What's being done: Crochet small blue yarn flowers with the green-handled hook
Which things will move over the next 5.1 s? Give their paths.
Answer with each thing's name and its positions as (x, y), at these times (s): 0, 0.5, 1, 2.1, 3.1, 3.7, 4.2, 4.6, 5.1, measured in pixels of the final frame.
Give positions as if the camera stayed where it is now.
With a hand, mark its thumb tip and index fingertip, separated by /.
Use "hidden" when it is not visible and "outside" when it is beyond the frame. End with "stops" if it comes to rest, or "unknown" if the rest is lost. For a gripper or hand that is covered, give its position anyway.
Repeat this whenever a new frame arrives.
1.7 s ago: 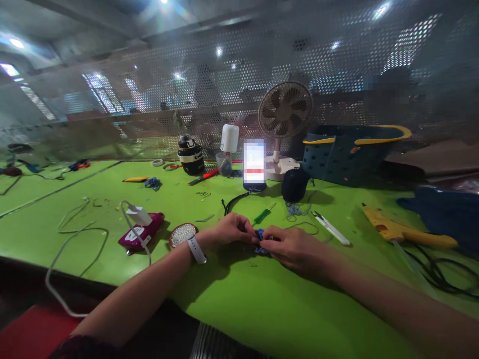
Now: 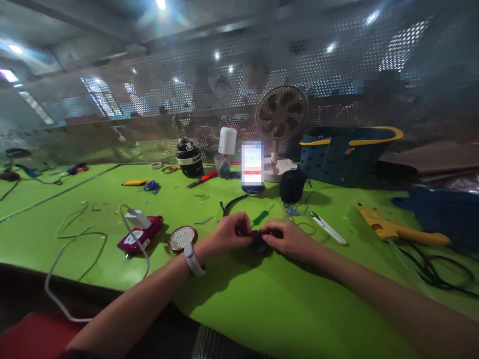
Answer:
blue crocheted yarn flower: (260, 240) (257, 236) (261, 236) (261, 237) (262, 229) (262, 236) (258, 234) (261, 239) (264, 240)
left hand: (256, 241)/(248, 233) (250, 234)/(253, 234) (251, 232)/(253, 236) (251, 233)/(249, 238) (254, 233)/(246, 240) (252, 226)/(251, 225) (249, 228)/(255, 223) (233, 217)/(239, 215) (256, 245)/(264, 238)
right hand: (263, 238)/(258, 239) (259, 236)/(258, 238) (260, 236)/(257, 236) (260, 231)/(262, 232) (265, 225)/(263, 228) (266, 213)/(266, 226) (260, 225)/(261, 240) (262, 222)/(254, 212) (265, 225)/(262, 212)

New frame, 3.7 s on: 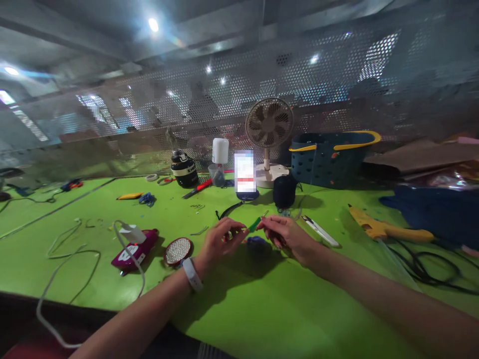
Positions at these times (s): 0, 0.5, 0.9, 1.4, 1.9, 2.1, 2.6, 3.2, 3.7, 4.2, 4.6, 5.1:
blue crocheted yarn flower: (256, 243) (252, 241) (255, 246) (259, 247) (257, 249) (255, 250) (254, 253) (252, 253) (255, 249) (257, 245) (258, 250) (260, 249)
left hand: (246, 234)/(245, 233) (244, 236)/(249, 231) (228, 226)/(234, 223) (251, 252)/(258, 245) (254, 248)/(254, 247) (252, 244)/(252, 244) (254, 244)/(251, 244) (253, 246)/(250, 246) (255, 250)/(254, 242) (247, 245)/(252, 246) (251, 247)/(252, 251) (247, 248)/(252, 248)
right hand: (258, 220)/(260, 233) (253, 232)/(255, 247) (255, 229)/(248, 220) (260, 232)/(256, 219) (258, 239)/(253, 221) (259, 246)/(252, 229) (254, 249)/(248, 229) (255, 250)/(248, 233) (256, 241)/(253, 230) (257, 238)/(255, 227) (259, 243)/(266, 246) (262, 239)/(268, 245)

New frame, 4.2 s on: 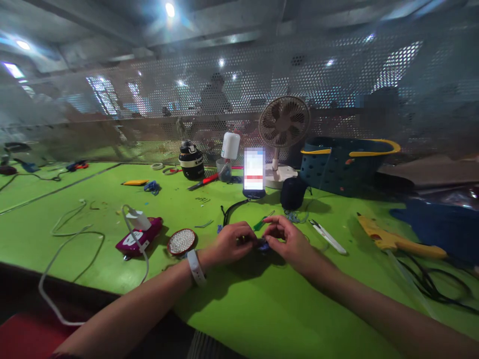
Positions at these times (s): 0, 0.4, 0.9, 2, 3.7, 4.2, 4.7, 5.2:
blue crocheted yarn flower: (263, 244) (264, 249) (265, 248) (260, 236) (241, 216) (222, 209) (246, 218) (255, 223)
left hand: (253, 243)/(257, 244) (256, 246)/(257, 249) (252, 246)/(257, 247) (257, 235)/(254, 225) (244, 220)/(241, 198) (230, 209)/(226, 192) (250, 224)/(243, 192) (252, 227)/(259, 217)
right hand: (264, 237)/(262, 225) (266, 242)/(272, 246) (267, 238)/(273, 245) (263, 228)/(270, 238) unknown

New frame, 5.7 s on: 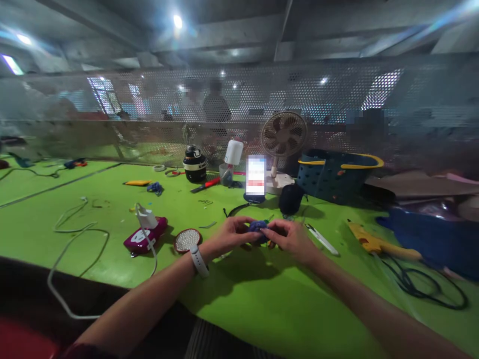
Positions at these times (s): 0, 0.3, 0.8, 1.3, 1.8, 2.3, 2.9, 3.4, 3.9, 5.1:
left hand: (262, 234)/(261, 225) (263, 238)/(259, 231) (261, 230)/(263, 228) (259, 236)/(258, 229) (249, 231)/(261, 232) (251, 233)/(264, 234) (250, 232)/(262, 228) (252, 237)/(258, 233) (252, 236)/(256, 230) (249, 229)/(265, 230)
right hand: (261, 231)/(263, 236) (260, 233)/(261, 236) (264, 231)/(263, 229) (267, 230)/(265, 229) (286, 226)/(284, 229) (290, 243)/(290, 233) (301, 248)/(301, 244) (308, 250)/(301, 252) (302, 247)/(298, 243) (284, 206)/(274, 222)

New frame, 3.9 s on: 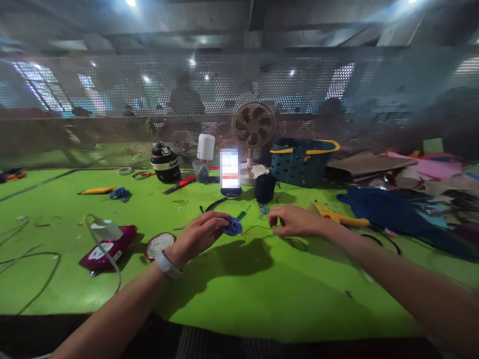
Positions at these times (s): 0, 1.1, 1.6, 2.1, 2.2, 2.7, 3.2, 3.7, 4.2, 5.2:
blue crocheted yarn flower: (233, 226) (230, 219) (207, 221) (184, 224) (201, 225) (232, 235) (231, 235) (233, 238) stops
thin metal needle: hidden hidden hidden (329, 160) (298, 174) (242, 228) (242, 244) (245, 245) stops
right hand: (276, 232)/(273, 229) (254, 196)/(246, 213) (318, 159)/(326, 162) (318, 170)/(318, 168) (300, 183)/(295, 181) (245, 233)/(236, 231) (246, 249)/(237, 250) (249, 251)/(239, 254) (252, 247)/(241, 251) (248, 246)/(243, 254)

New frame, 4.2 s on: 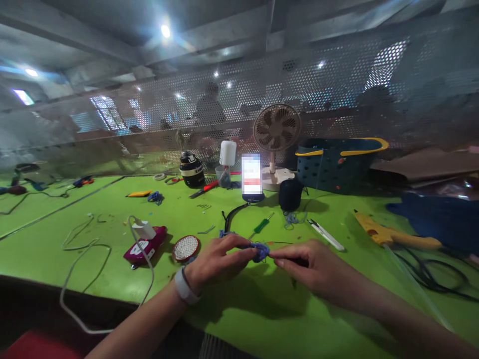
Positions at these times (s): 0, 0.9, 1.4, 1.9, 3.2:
blue crocheted yarn flower: (259, 251) (256, 250) (257, 247) (259, 246) (248, 238)
right hand: (275, 261)/(263, 263) (270, 259)/(266, 267) (269, 255)/(266, 263) (264, 254)/(258, 247) (269, 239)/(269, 233)

